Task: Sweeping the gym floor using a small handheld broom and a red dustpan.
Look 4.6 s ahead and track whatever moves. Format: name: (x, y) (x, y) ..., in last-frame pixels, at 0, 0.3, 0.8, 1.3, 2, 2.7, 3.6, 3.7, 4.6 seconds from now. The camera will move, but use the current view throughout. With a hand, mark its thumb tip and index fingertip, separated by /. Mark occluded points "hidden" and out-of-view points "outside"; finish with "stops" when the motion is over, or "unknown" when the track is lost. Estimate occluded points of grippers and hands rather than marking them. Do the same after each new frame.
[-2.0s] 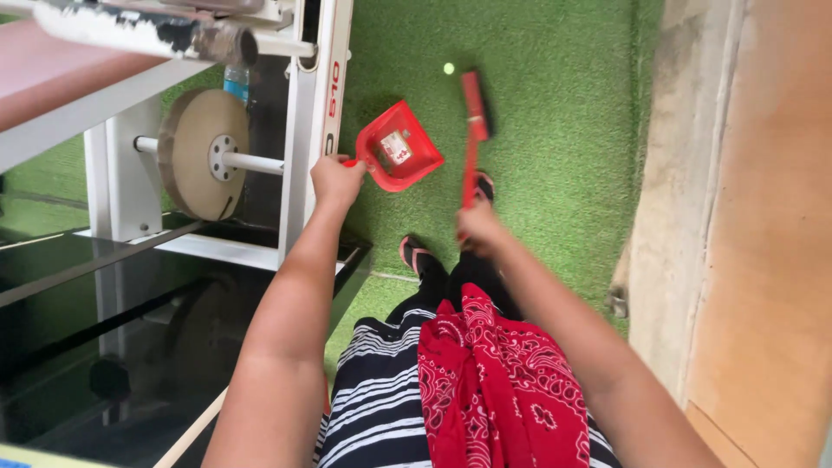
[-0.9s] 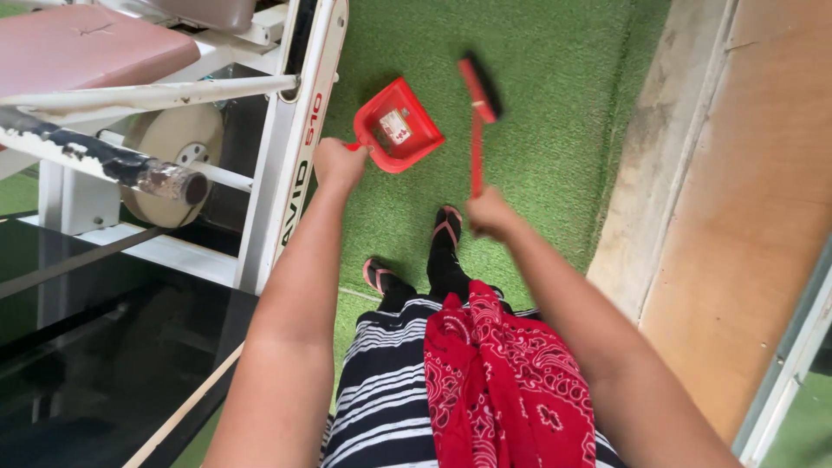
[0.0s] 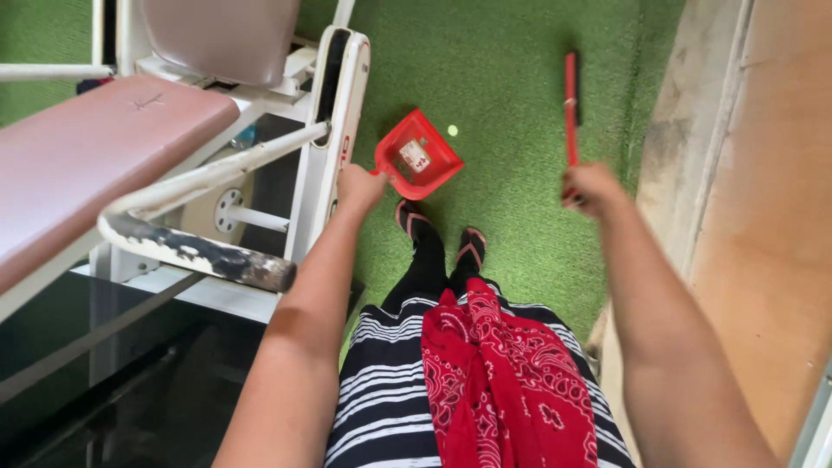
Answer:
red dustpan: (415, 156) (410, 151) (426, 104) (456, 41) (460, 19) outside outside outside outside
small red broom with black bristles: (571, 124) (442, 166) (556, 59) outside outside (468, 16) outside outside outside
left hand: (389, 172)/(366, 180) (387, 168)/(370, 174) (404, 127)/(388, 123) (449, 69)/(441, 74) (437, 41)/(430, 56) (410, 22)/(400, 31) outside outside outside
right hand: (561, 184)/(564, 187) (453, 236)/(451, 234) (634, 92)/(642, 92) (623, 35)/(634, 32) outside (497, 96)/(495, 88) outside outside outside

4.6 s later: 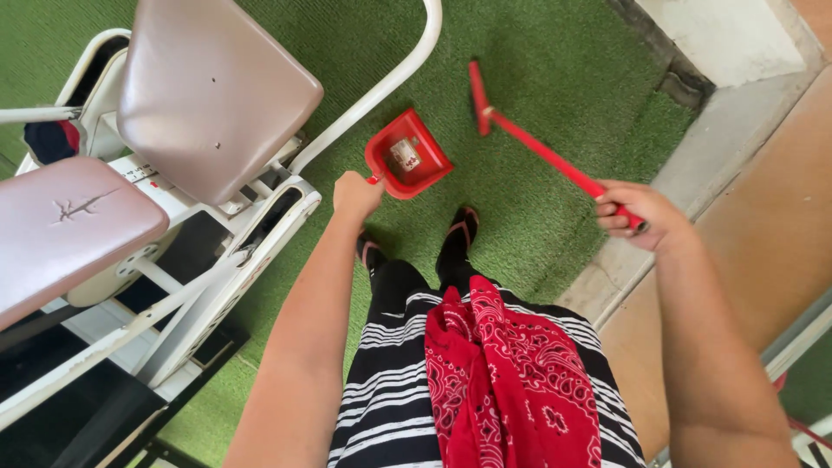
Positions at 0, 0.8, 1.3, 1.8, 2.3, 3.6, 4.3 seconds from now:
red dustpan: (406, 156) (381, 157) (357, 149) (359, 158) (445, 127) (470, 73) (502, 84)
small red broom with black bristles: (533, 146) (446, 186) (493, 201) (390, 183) (504, 142) outside outside
left hand: (384, 181)/(363, 193) (335, 175)/(326, 189) (334, 168)/(319, 163) (312, 161)/(301, 173) (393, 154)/(389, 168) (455, 135)/(459, 146) (511, 141)/(519, 155)
right hand: (605, 195)/(592, 187) (486, 266)/(484, 247) (470, 244)/(473, 248) (416, 241)/(413, 234) (529, 209)/(529, 211) (622, 32)/(630, 37) outside

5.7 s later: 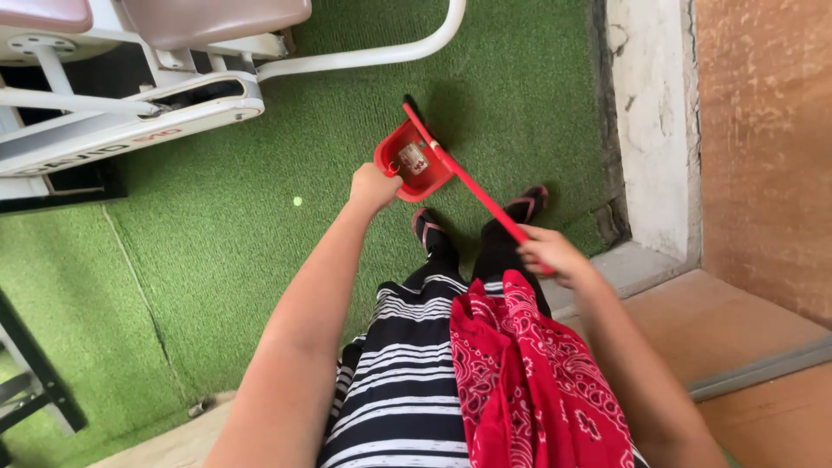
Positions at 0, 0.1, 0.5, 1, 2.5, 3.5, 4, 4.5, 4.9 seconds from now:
red dustpan: (413, 161) (415, 162) (437, 161) (432, 156) outside outside outside outside outside
small red broom with black bristles: (467, 179) (491, 179) (607, 182) (477, 183) outside outside outside outside outside
left hand: (396, 181)/(391, 188) (392, 183)/(386, 194) (413, 191)/(406, 201) (411, 179)/(397, 194) (501, 32)/(503, 48) outside outside outside outside
right hand: (522, 251)/(509, 225) (564, 259)/(553, 233) (610, 238)/(616, 238) (516, 246)/(511, 238) outside outside outside outside outside

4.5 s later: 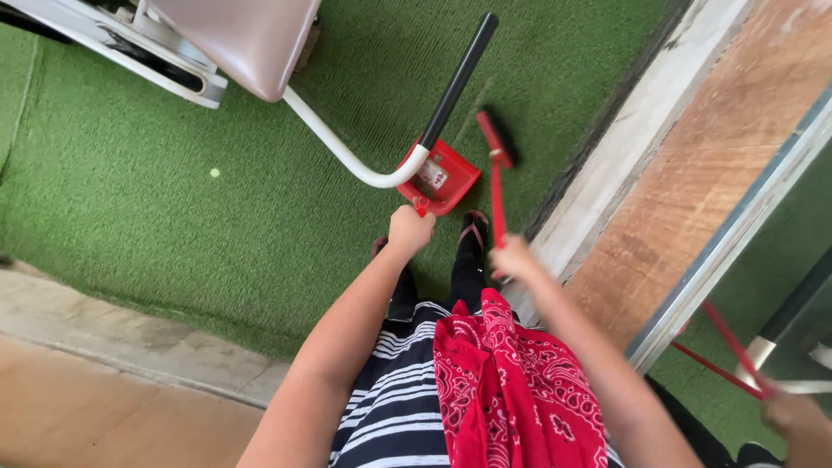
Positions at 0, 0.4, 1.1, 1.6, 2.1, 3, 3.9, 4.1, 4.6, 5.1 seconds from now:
red dustpan: (435, 178) (444, 169) (512, 54) outside outside outside outside outside outside outside
small red broom with black bristles: (497, 185) (503, 171) (658, 15) (557, 38) outside outside outside outside outside outside
left hand: (429, 215)/(426, 228) (437, 214)/(431, 225) (496, 107)/(489, 118) (513, 40)/(507, 56) outside/(516, 19) outside outside outside outside outside
right hand: (493, 252)/(493, 246) (563, 224)/(549, 207) (677, 78)/(671, 80) (553, 120)/(546, 112) outside outside outside outside outside outside

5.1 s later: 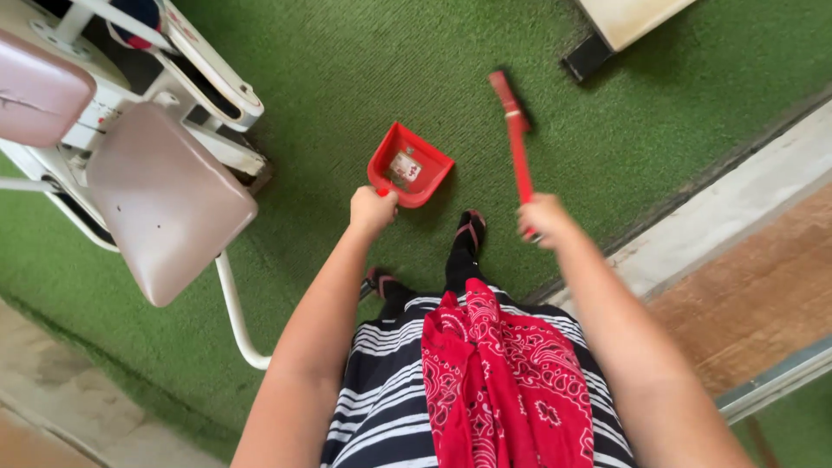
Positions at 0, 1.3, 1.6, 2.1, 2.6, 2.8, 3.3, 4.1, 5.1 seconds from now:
red dustpan: (407, 166) (372, 166) (368, 168) (393, 164) (522, 159) (552, 160) (564, 165) (517, 173) (658, 116)
small red broom with black bristles: (517, 147) (463, 178) (436, 179) (453, 213) (677, 176) (703, 169) (591, 196) (521, 212) (800, 118)
left hand: (392, 196)/(391, 209) (373, 186)/(369, 204) (367, 196)/(364, 210) (371, 188)/(366, 197) (476, 194)/(468, 201) (514, 199)/(503, 203) (531, 196)/(521, 203) (489, 199)/(481, 203) (600, 149)/(590, 155)
right hand: (518, 211)/(518, 208) (507, 260)/(512, 230) (437, 243)/(435, 233) (496, 291)/(499, 267) (695, 218)/(698, 224) (679, 216)/(679, 215) (620, 277)/(610, 255) (500, 284)/(500, 268) (784, 179)/(785, 184)

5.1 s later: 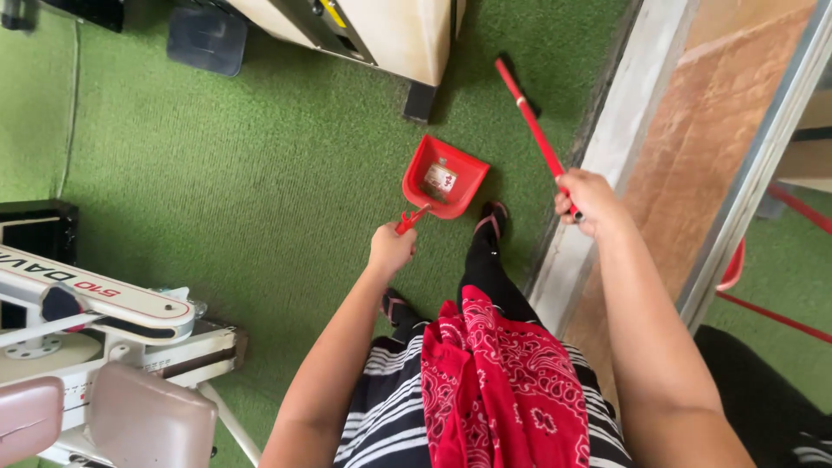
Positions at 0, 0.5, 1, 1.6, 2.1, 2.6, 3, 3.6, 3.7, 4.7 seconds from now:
red dustpan: (441, 179) (479, 128) (477, 128) (479, 127) (505, 84) (523, 2) outside outside outside outside
small red broom with black bristles: (536, 130) (560, 68) (553, 111) (507, 152) (598, 67) outside outside outside outside outside
left hand: (411, 233)/(411, 237) (460, 186)/(458, 193) (469, 176)/(466, 184) (479, 173)/(477, 183) (488, 125)/(487, 129) (500, 59)/(496, 69) (518, 24)/(518, 30) outside outside outside/(520, 1)
right hand: (559, 181)/(562, 185) (570, 146)/(565, 133) (621, 163)/(609, 150) (544, 219)/(533, 206) (634, 137)/(628, 138) (644, 47)/(645, 51) outside outside (609, 9)/(608, 0) (605, 36)/(589, 32)

